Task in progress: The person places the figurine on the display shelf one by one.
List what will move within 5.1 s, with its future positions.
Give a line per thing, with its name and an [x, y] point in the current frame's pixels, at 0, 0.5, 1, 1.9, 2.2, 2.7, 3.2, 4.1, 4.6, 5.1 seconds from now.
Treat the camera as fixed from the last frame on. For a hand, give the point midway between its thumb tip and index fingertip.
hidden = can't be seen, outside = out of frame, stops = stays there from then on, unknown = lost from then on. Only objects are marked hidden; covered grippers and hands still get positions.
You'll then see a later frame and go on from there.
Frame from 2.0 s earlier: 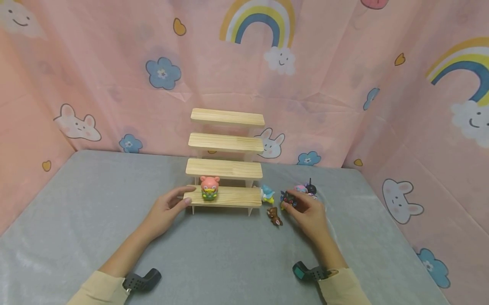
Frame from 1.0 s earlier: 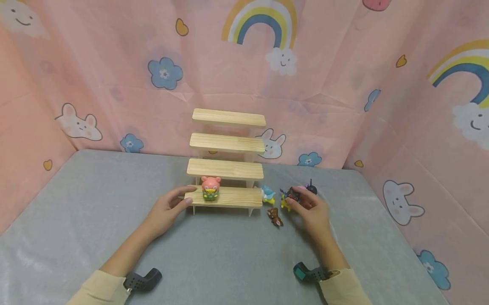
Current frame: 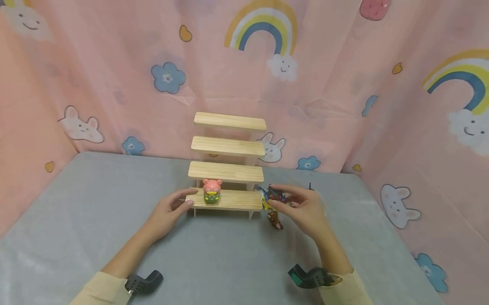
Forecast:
yellow figurine with dark blue hood: [272, 197] [253, 196] [248, 196] [243, 194] stops
right hand: [277, 194] [257, 193] [252, 192] [247, 190] [247, 189] [259, 184] [294, 173] [292, 180] [273, 193] [270, 195]

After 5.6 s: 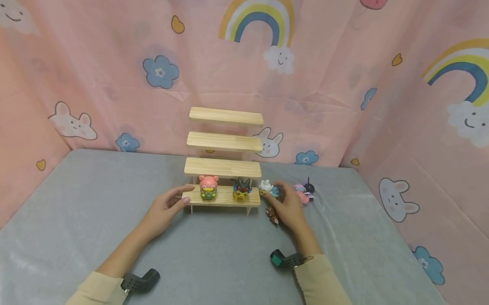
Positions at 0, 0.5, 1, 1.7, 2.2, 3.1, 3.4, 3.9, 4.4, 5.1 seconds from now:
yellow figurine with white and light blue hood: [267, 189] [268, 189] [268, 192] [279, 194] [282, 198] [281, 195] [278, 193] [278, 194] [280, 189] [275, 173]
right hand: [274, 189] [275, 186] [275, 189] [283, 190] [285, 196] [283, 194] [282, 192] [283, 193] [285, 188] [279, 173]

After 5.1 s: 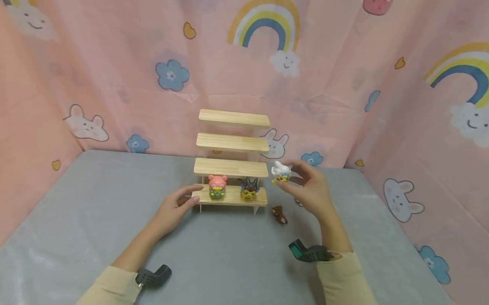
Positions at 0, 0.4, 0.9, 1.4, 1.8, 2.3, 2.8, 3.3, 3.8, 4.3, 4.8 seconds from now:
yellow figurine with white and light blue hood: [281, 173] [253, 159] [225, 157] [217, 157] stops
right hand: [285, 173] [257, 160] [230, 158] [221, 158] [221, 158] [231, 152] [259, 155] [284, 165] [312, 165] [316, 171] [313, 178]

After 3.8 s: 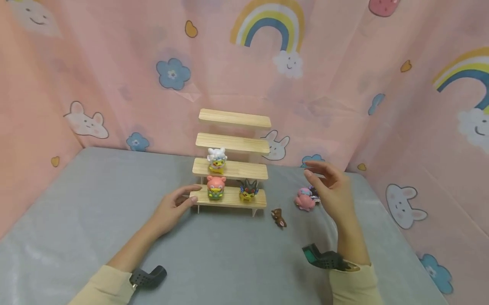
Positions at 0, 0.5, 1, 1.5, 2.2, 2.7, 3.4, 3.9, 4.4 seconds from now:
right hand: [312, 168] [317, 175] [313, 182] [309, 191] [307, 196] [306, 196] [305, 195] stops

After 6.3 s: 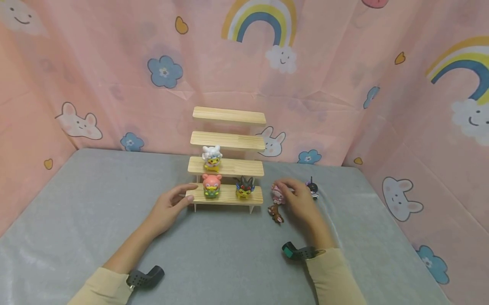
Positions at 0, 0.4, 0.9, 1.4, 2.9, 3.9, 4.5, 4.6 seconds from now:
pink and purple figurine: [279, 195] [279, 197] [282, 194] [285, 192] [289, 182] [263, 151] [255, 157] [254, 157]
right hand: [283, 183] [280, 189] [282, 191] [285, 190] [290, 179] [264, 150] [258, 155] [257, 156]

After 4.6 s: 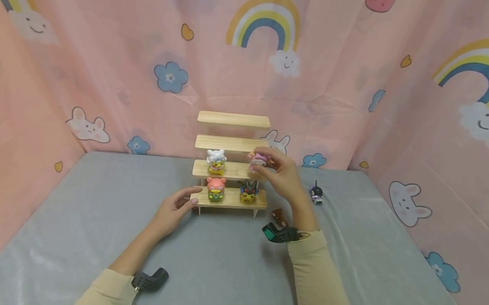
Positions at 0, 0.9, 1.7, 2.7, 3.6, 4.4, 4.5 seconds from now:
pink and purple figurine: [258, 160] [253, 165] [247, 163] stops
right hand: [261, 159] [255, 162] [251, 162] [275, 159] [280, 182] [281, 201] [281, 203]

